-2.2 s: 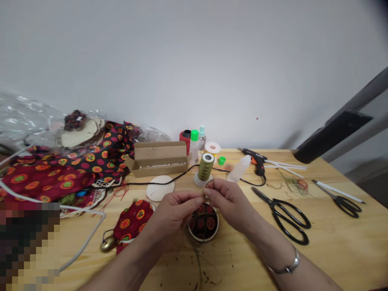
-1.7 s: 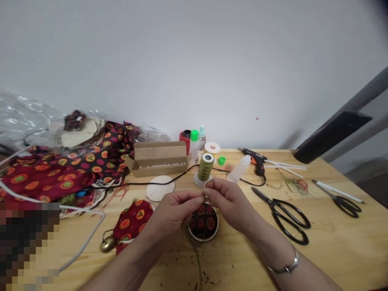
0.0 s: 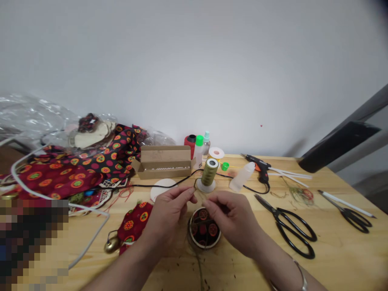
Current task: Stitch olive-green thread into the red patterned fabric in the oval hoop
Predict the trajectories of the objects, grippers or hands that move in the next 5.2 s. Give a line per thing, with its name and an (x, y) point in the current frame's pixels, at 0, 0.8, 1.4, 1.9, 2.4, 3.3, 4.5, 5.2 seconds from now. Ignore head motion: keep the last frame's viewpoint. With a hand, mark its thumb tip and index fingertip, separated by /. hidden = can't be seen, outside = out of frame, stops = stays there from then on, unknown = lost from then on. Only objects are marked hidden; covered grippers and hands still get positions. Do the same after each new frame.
length of olive-green thread: (199, 196) (201, 196) (207, 204) stops
left hand: (195, 189)/(196, 195) (201, 194)/(199, 200) (209, 202)/(213, 204) (211, 204)/(216, 204) (211, 203)/(215, 204) (208, 201)/(211, 208) (211, 210)/(216, 212) (200, 203)/(202, 193)
right hand: (207, 202)/(208, 217) (211, 195)/(209, 193) (209, 193)/(211, 200) (208, 193)/(210, 201) (207, 195)/(210, 202) (207, 196)/(210, 200) (212, 189)/(213, 196) (211, 187)/(216, 197)

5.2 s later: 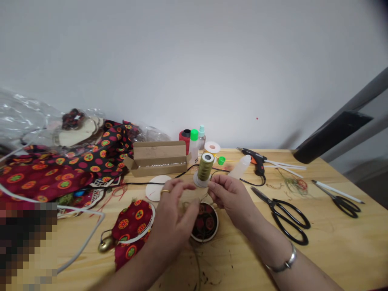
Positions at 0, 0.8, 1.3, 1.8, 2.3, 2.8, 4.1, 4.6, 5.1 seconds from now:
length of olive-green thread: (202, 200) (200, 198) (202, 199) (202, 200) (200, 199) (198, 194) (189, 194) (193, 193) (187, 190)
left hand: (195, 198)/(197, 188) (199, 193)/(204, 184) (204, 198)/(208, 196) (203, 199)/(206, 200) (201, 196)/(205, 198) (198, 190)/(198, 193) (189, 184)/(188, 186) (194, 188)/(195, 188) (190, 185)/(189, 186)
right hand: (206, 182)/(211, 191) (201, 192)/(206, 200) (200, 192)/(205, 199) (200, 193)/(205, 197) (198, 192)/(203, 196) (204, 189)/(201, 199) outside (189, 211)/(193, 178) (236, 166)/(228, 182)

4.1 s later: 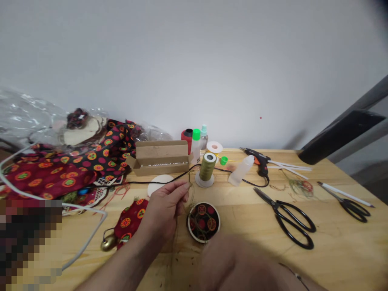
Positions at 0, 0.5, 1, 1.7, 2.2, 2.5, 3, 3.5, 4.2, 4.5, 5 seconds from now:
length of olive-green thread: (190, 194) (194, 193) (189, 190) (200, 196) (200, 197) (201, 198) (206, 198) stops
left hand: (191, 184)/(190, 186) (196, 189)/(197, 189) (192, 185)/(191, 187) (202, 193)/(203, 199) (203, 196)/(204, 201) (204, 195)/(206, 200) (206, 199)/(210, 194) stops
right hand: outside (190, 212)/(195, 179) (239, 167)/(230, 183) (202, 192)/(201, 183) (199, 193)/(198, 193) (201, 192)/(203, 197) (206, 190)/(212, 197) stops

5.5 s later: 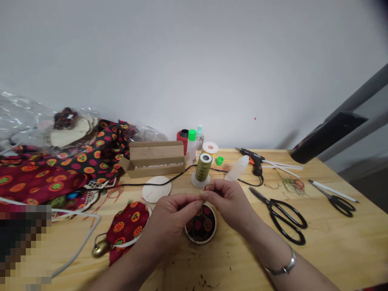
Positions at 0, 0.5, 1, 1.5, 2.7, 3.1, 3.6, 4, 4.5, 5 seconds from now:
left hand: (203, 201)/(208, 194) (200, 196)/(205, 195) (202, 199)/(204, 201) (197, 196)/(202, 192) (204, 214)/(209, 215) (198, 205)/(203, 206) (204, 205)/(198, 179) (199, 205)/(200, 184) (198, 196)/(204, 190) (201, 198)/(205, 199)
right hand: (202, 193)/(205, 198) (200, 190)/(198, 198) (199, 196)/(203, 198) (205, 187)/(206, 189) (205, 186)/(208, 190) (206, 184)/(210, 190) (199, 194)/(204, 201) (198, 196)/(202, 202) (198, 195)/(203, 200) (198, 194)/(203, 198)

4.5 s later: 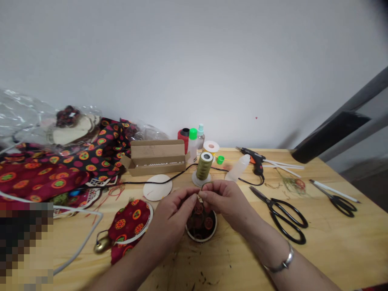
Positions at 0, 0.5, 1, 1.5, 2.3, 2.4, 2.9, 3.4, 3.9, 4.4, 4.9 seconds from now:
length of olive-green thread: (199, 198) (200, 199) (201, 199) (200, 200) (194, 198) (194, 200) (190, 203) (196, 195) (201, 199) stops
left hand: (199, 195)/(205, 188) (201, 197)/(205, 197) (201, 199)/(203, 201) (201, 198)/(203, 199) (194, 189)/(194, 194) (193, 188)/(193, 193) (189, 186)/(184, 193) (196, 192)/(196, 196) (202, 198)/(203, 201) (199, 193)/(200, 195) (200, 194)/(201, 200)
right hand: (199, 193)/(203, 198) (199, 193)/(203, 196) (199, 193)/(203, 196) (198, 191)/(203, 194) (196, 196)/(199, 209) (195, 200)/(199, 214) (183, 266)/(194, 273) (201, 186)/(201, 185) (200, 187)/(203, 194) (195, 195)/(190, 190) (200, 193)/(203, 195)

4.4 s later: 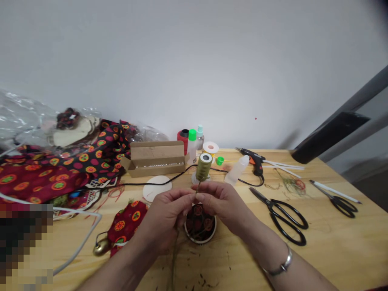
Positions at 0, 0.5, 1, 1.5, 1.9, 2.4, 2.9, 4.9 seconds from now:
left hand: (198, 194)/(199, 196) (199, 195)/(200, 201) (201, 198)/(203, 200) (199, 196)/(201, 202) (199, 196)/(201, 200) (198, 196)/(201, 198) (201, 202)/(204, 204) (205, 206)/(199, 181)
right hand: (194, 196)/(189, 191) (199, 194)/(202, 197) (199, 192)/(203, 197) (200, 193)/(200, 196) (198, 194)/(202, 197) (203, 189)/(205, 194) (206, 185)/(207, 192) (199, 195)/(203, 202)

